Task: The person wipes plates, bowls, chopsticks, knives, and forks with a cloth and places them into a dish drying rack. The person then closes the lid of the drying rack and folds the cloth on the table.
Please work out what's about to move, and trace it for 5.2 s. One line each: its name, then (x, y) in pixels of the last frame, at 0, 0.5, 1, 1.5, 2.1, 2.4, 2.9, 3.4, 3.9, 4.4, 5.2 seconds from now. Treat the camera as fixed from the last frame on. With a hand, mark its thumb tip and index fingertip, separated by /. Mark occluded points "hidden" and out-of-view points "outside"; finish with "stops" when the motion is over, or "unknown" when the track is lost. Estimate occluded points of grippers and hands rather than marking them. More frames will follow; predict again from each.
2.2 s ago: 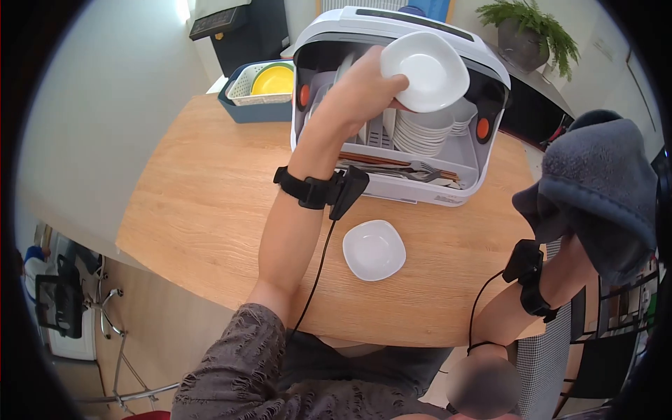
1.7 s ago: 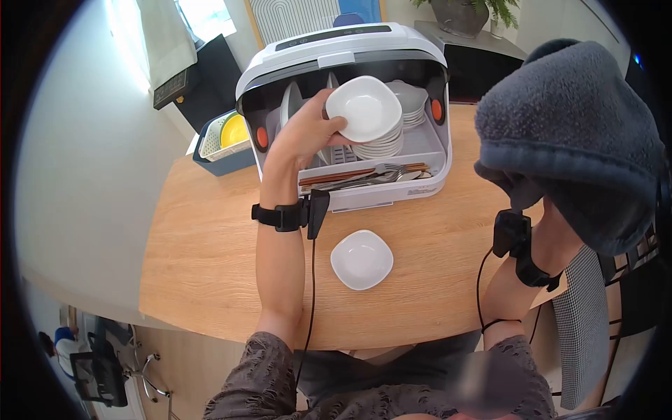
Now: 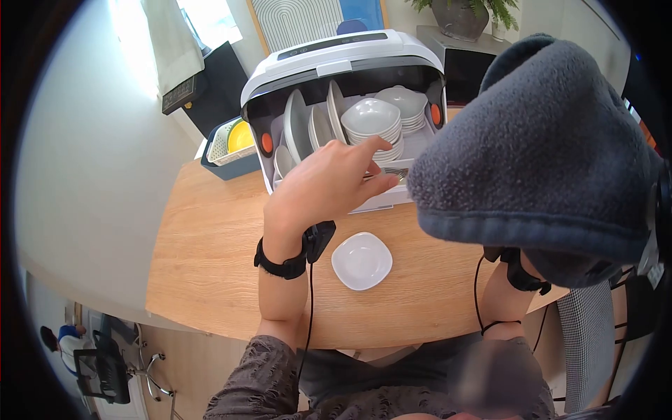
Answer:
small white square bowl: (361, 261) (366, 261) (379, 254) (406, 129) (323, 128) (338, 135) (429, 211) (394, 108) (328, 105) (315, 111) (320, 114)
gray cloth: (541, 163) (593, 180) (601, 160) (533, 136) (443, 142) (462, 144) (450, 155) (468, 145) (410, 187) (380, 189) (380, 181)
left hand: (392, 186)/(380, 156) (352, 256)/(335, 248) (368, 239)/(363, 233) (393, 126)/(381, 110) (294, 97)/(286, 87) (306, 103)/(298, 87) (407, 172)/(410, 158) (350, 82)/(338, 76) (294, 77)/(292, 77) (282, 84)/(268, 71) (284, 84)/(277, 83)
right hand: (576, 138)/(573, 107) (563, 223)/(583, 163) (592, 156)/(604, 124) (533, 115)/(546, 93) (448, 123)/(455, 97) (449, 137)/(459, 98) (435, 161)/(429, 110) (394, 135)/(381, 80) (361, 183)/(341, 115) (360, 149)/(341, 74) (377, 138)/(363, 64)

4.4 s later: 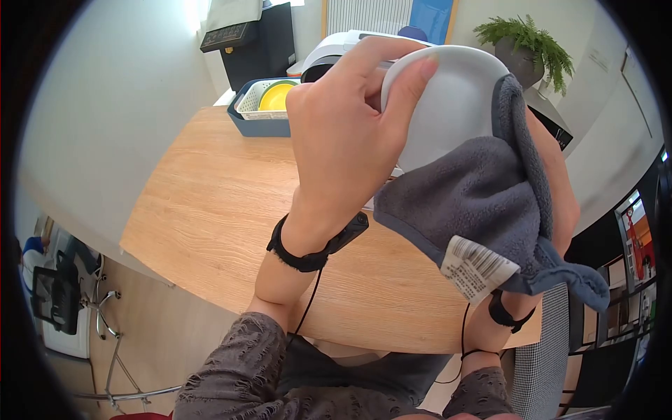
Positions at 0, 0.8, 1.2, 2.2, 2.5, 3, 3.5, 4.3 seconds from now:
small white square bowl: (449, 113) (451, 117) (433, 104) (441, 110) (443, 111) (431, 102) (422, 105) (318, 162)
gray cloth: (483, 205) (480, 198) (441, 184) (459, 181) (458, 185) (430, 178) (446, 193) (385, 247)
left hand: (429, 73)/(409, 51) (430, 74)/(415, 67) (404, 66)/(389, 59) (419, 57)/(407, 53) (420, 63)/(407, 58) (413, 68)/(396, 58) (415, 61)/(396, 52) (419, 147)/(420, 121)
right hand: (472, 164)/(492, 98) (487, 160)/(508, 100) (455, 153)/(469, 98) (463, 160)/(474, 102) (463, 162)/(477, 101) (436, 160)/(458, 102) (448, 173)/(465, 111) (388, 212)/(384, 188)

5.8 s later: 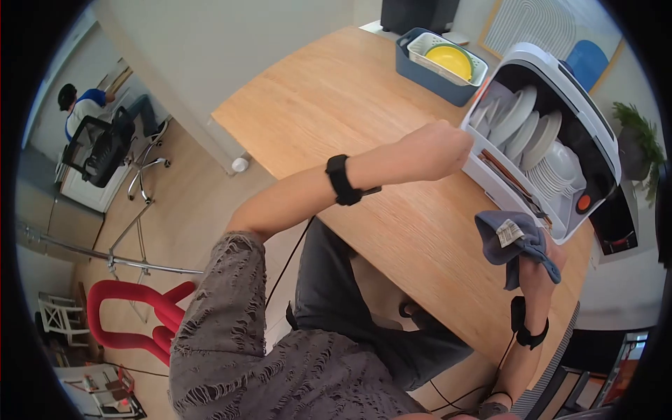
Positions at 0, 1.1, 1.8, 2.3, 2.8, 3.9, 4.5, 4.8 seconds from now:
gray cloth: (514, 241) (514, 251) (506, 255) (503, 251) (503, 251) (511, 268) (496, 300) (497, 285)
tinted dish rack lid: (567, 97) (568, 106) (568, 112) (569, 115) (560, 127) (548, 155) stops
left hand: (462, 158)/(450, 157) (583, 145)/(597, 137) (592, 143)/(595, 132) (593, 144)/(599, 132) (585, 164)/(594, 153) (502, 273)/(514, 256) (489, 273)/(500, 263) (486, 263)/(490, 245)
right hand: (526, 239)/(530, 238) (535, 269)/(536, 250) (514, 277)/(524, 258) (508, 283)/(526, 254) (507, 280)/(524, 256) (517, 279)/(529, 256) (498, 316)/(504, 292) (522, 302)/(538, 285)

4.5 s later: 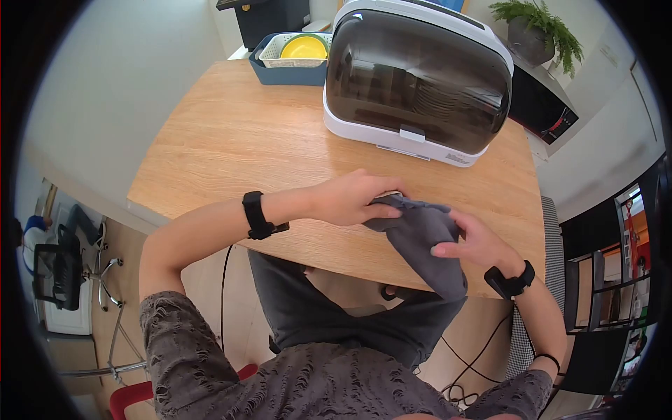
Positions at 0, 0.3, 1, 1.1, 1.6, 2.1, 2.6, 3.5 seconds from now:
gray cloth: (422, 236) (413, 222) (434, 197) (426, 202) (426, 190) (413, 211) (434, 211) (442, 204)
left hand: (395, 214)/(404, 200) (381, 206)/(384, 188) (422, 207)/(427, 185) (432, 187)/(440, 164) (418, 151)/(422, 125) (409, 163)/(390, 127) (398, 193)/(400, 173) (431, 178)/(419, 157)
right hand: (433, 251)/(433, 225) (453, 225)/(464, 200) (488, 180)/(485, 161) (491, 188)/(468, 178) (468, 210)/(467, 173) (451, 224)/(450, 183) (464, 222)/(472, 183) (476, 207)/(484, 172)

